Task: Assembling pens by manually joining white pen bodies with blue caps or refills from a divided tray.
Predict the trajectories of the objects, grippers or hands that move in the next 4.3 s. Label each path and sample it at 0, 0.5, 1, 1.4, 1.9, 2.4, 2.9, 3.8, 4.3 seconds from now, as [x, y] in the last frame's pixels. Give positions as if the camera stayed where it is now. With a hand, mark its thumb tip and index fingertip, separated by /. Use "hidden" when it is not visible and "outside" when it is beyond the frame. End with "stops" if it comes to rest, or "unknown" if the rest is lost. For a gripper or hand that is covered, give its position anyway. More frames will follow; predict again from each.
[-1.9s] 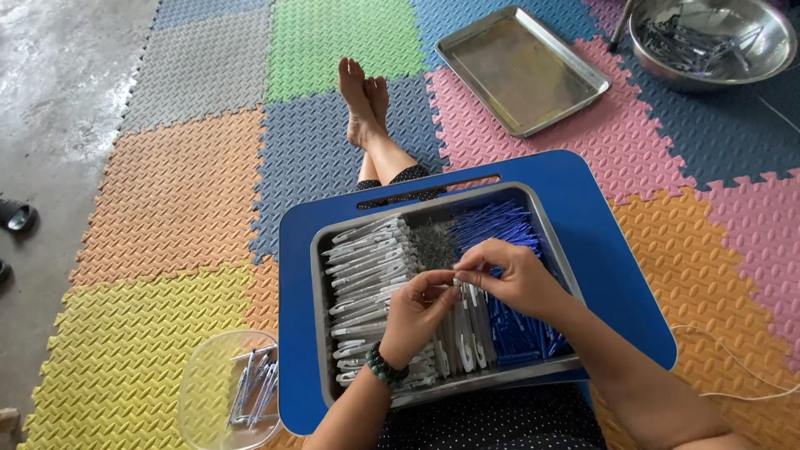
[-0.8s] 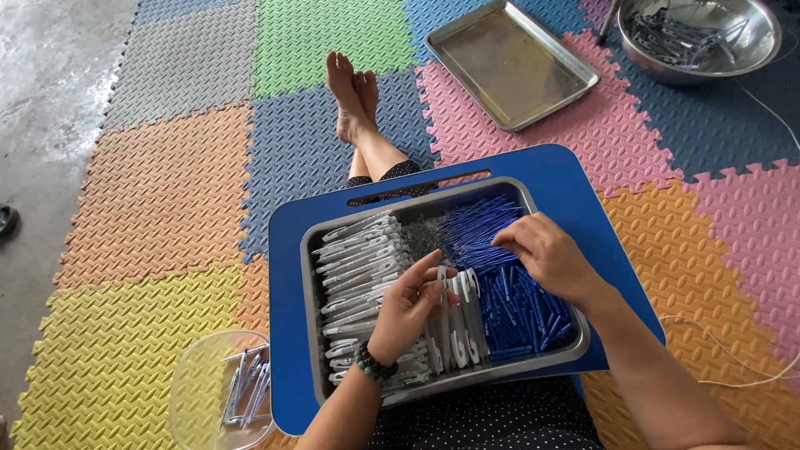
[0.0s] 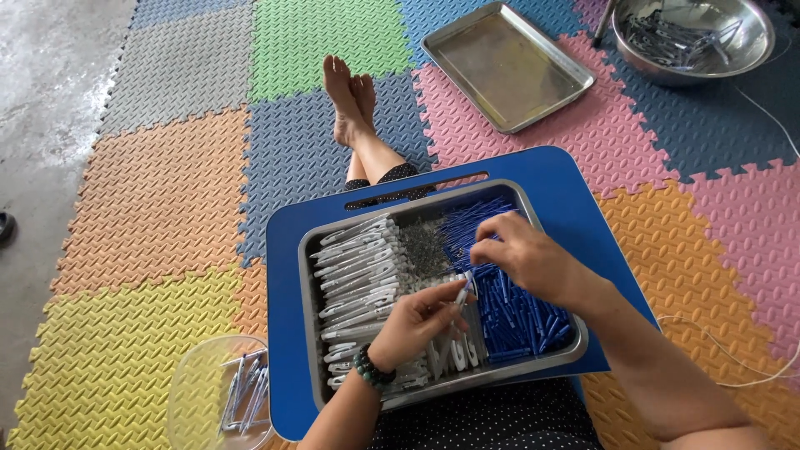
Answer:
white pen barrel: [455, 307] [430, 293] [430, 292] [440, 294] [444, 296] [446, 298] [448, 303] [455, 272] [459, 273]
blue pen plunger: hidden hidden [443, 239] [451, 243] [450, 253] [451, 258] [458, 265] [468, 243] [472, 243]
left hand: [455, 309]/[463, 279] [427, 285]/[420, 245] [422, 280]/[427, 254] [436, 292]/[441, 263] [440, 292]/[446, 266] [441, 289]/[448, 273] [443, 289]/[454, 279] [443, 296]/[456, 285] [448, 299]/[457, 285]
right hand: [481, 255]/[473, 257] [450, 243]/[456, 237] [448, 233]/[444, 228] [455, 242]/[450, 216] [453, 254]/[453, 236] [453, 254]/[449, 239] [460, 255]/[454, 244] [471, 238]/[460, 242] [472, 238]/[477, 248]

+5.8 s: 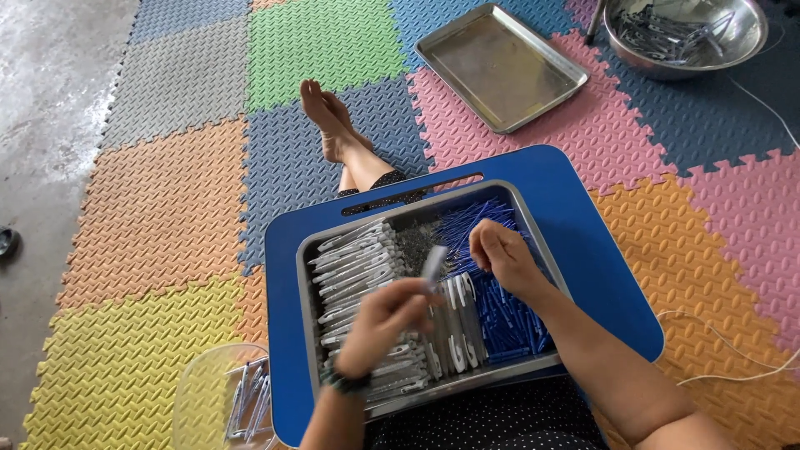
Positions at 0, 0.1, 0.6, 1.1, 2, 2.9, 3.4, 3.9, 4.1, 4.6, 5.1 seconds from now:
white pen barrel: [429, 275] [379, 312] [247, 412] [257, 425] stops
white pen barrel: hidden hidden hidden hidden [464, 297] [430, 281] [429, 284] [420, 282] [424, 280] [438, 297] [449, 299]
thin blue ink refill: hidden hidden hidden hidden hidden hidden hidden hidden [486, 225] [492, 234] [470, 250]
left hand: [422, 302]/[434, 286] [363, 303]/[368, 277] [241, 400]/[228, 396] [367, 300]/[379, 287] [460, 303]/[465, 278] [428, 277]/[427, 253] [428, 279]/[421, 247] [421, 279]/[425, 250] [429, 285]/[427, 254] [451, 300]/[454, 270] [456, 304]/[461, 278]
right hand: [482, 230]/[476, 254] [479, 226]/[476, 244] [440, 279]/[427, 279] [441, 274]/[434, 268] [451, 269]/[453, 263] [440, 241]/[437, 238] [445, 238]/[437, 240] [491, 220]/[489, 213] [491, 225]/[493, 224] [498, 231]/[500, 215] [476, 242]/[478, 225]

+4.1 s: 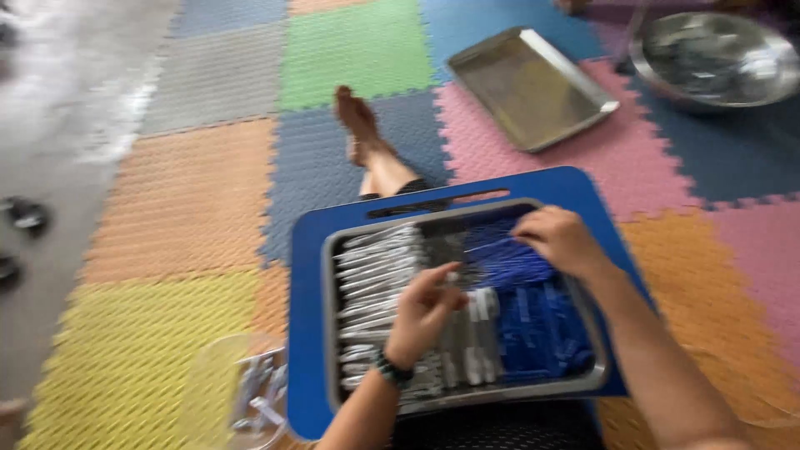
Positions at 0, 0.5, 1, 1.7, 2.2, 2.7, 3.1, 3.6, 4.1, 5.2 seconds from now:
white pen barrel: [446, 288] [460, 306] [471, 308] [471, 309] [471, 308] [463, 299] [459, 290] [464, 293] [467, 295] [479, 282]
thin blue ink refill: [510, 240] [522, 247] [500, 261] [499, 261] [484, 284] hidden hidden hidden hidden hidden
blue pen plunger: hidden hidden hidden hidden hidden hidden [522, 295] [490, 261] [483, 268] [498, 256]
left hand: [451, 293]/[452, 262] [473, 310]/[477, 280] [478, 314]/[485, 289] [479, 317]/[488, 293] [479, 316]/[483, 289] [472, 302]/[476, 275] [465, 294]/[467, 258] [471, 302]/[475, 274] [472, 303]/[474, 274] [467, 300]/[472, 285]
right hand: [514, 240]/[516, 239] [529, 245]/[532, 230] [508, 254]/[510, 238] [505, 254]/[507, 237] [485, 278]/[482, 266] [536, 324]/[543, 307] [525, 302]/[520, 294] [495, 250]/[500, 247] [487, 253]/[490, 253] [504, 242]/[500, 242]

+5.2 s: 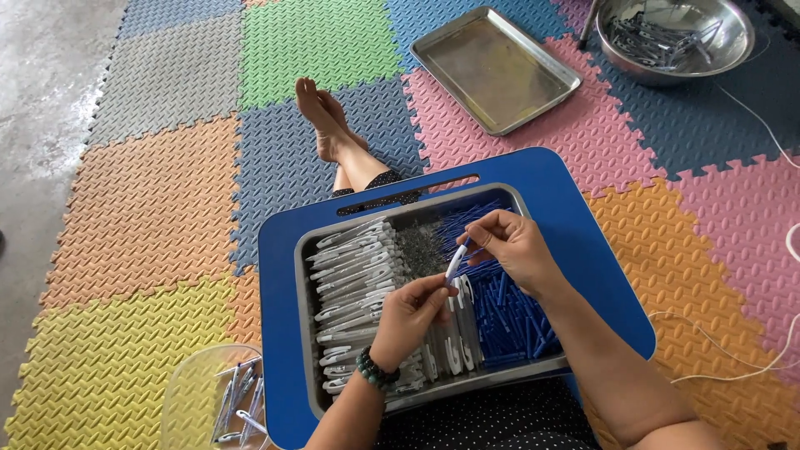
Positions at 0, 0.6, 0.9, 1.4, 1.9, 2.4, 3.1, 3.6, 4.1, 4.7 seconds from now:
white pen barrel: [451, 271] [453, 273] [447, 270] [196, 379] hidden hidden hidden hidden hidden hidden
white pen barrel: hidden hidden hidden hidden hidden [458, 292] [459, 281] [451, 281] [438, 270] [443, 271]
left hand: [441, 291]/[445, 275] [441, 290]/[447, 277] [440, 291]/[445, 277] [203, 402]/[195, 397] [345, 314]/[348, 293] [467, 298]/[456, 277] [455, 293]/[460, 281] [446, 288]/[456, 274] [432, 279]/[437, 258] [436, 281]/[442, 259]
right hand: [472, 229]/[469, 230] [466, 237]/[463, 243] [465, 233]/[460, 240] [439, 267]/[443, 260] [452, 263]/[449, 259] [466, 283]/[467, 278] [461, 248]/[462, 239] [474, 249]/[468, 245] [489, 252]/[491, 249] [521, 230]/[516, 231]

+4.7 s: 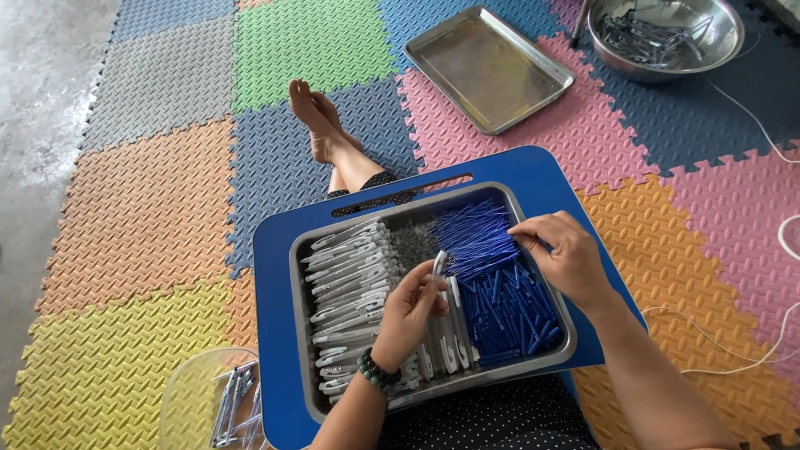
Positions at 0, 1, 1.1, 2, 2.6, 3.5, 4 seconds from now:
white pen barrel: [438, 274] [445, 280] [444, 279] [444, 279] [449, 281] stops
blue pen plunger: hidden hidden hidden [475, 246] [486, 249] [474, 260] [465, 258]
left hand: [431, 284]/[437, 262] [436, 290]/[444, 268] [436, 290]/[444, 268] [439, 291]/[445, 269] [440, 290]/[448, 267] [451, 302]/[457, 283] [446, 300]/[455, 284]
right hand: [514, 232]/[509, 233] [501, 284]/[501, 285] [500, 285]/[500, 282] [476, 257]/[466, 238] [484, 254]/[479, 247] [478, 249]/[477, 253] [468, 261]/[457, 257]

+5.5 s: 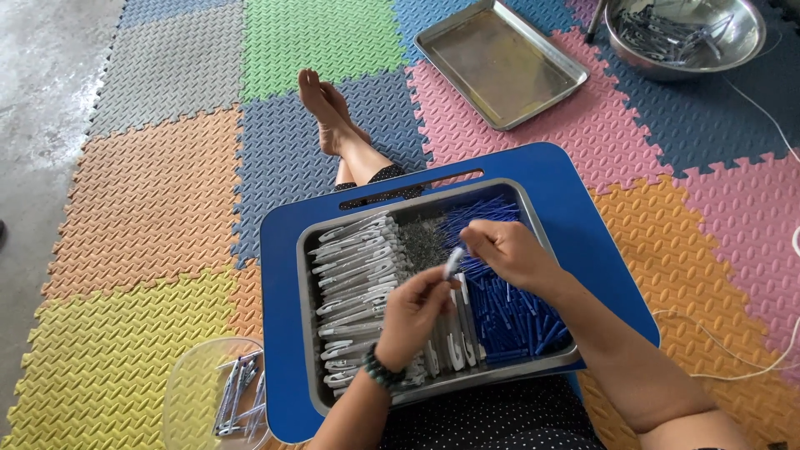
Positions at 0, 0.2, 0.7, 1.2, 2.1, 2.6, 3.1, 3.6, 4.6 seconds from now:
left hand: [443, 286]/[449, 268] [352, 281]/[354, 260] [189, 408]/[163, 406] [418, 325]/[430, 310] [450, 266]/[444, 236] [453, 267]/[444, 243] [453, 267]/[448, 245] [434, 263]/[434, 237] [432, 264]/[439, 241]
right hand: [466, 230]/[477, 260] [453, 244]/[456, 240] [435, 263]/[438, 255] [457, 267]/[462, 260] [453, 264]/[448, 247] [462, 266]/[459, 251] [457, 265]/[456, 249] [462, 259]/[454, 234] [467, 279]/[464, 274]

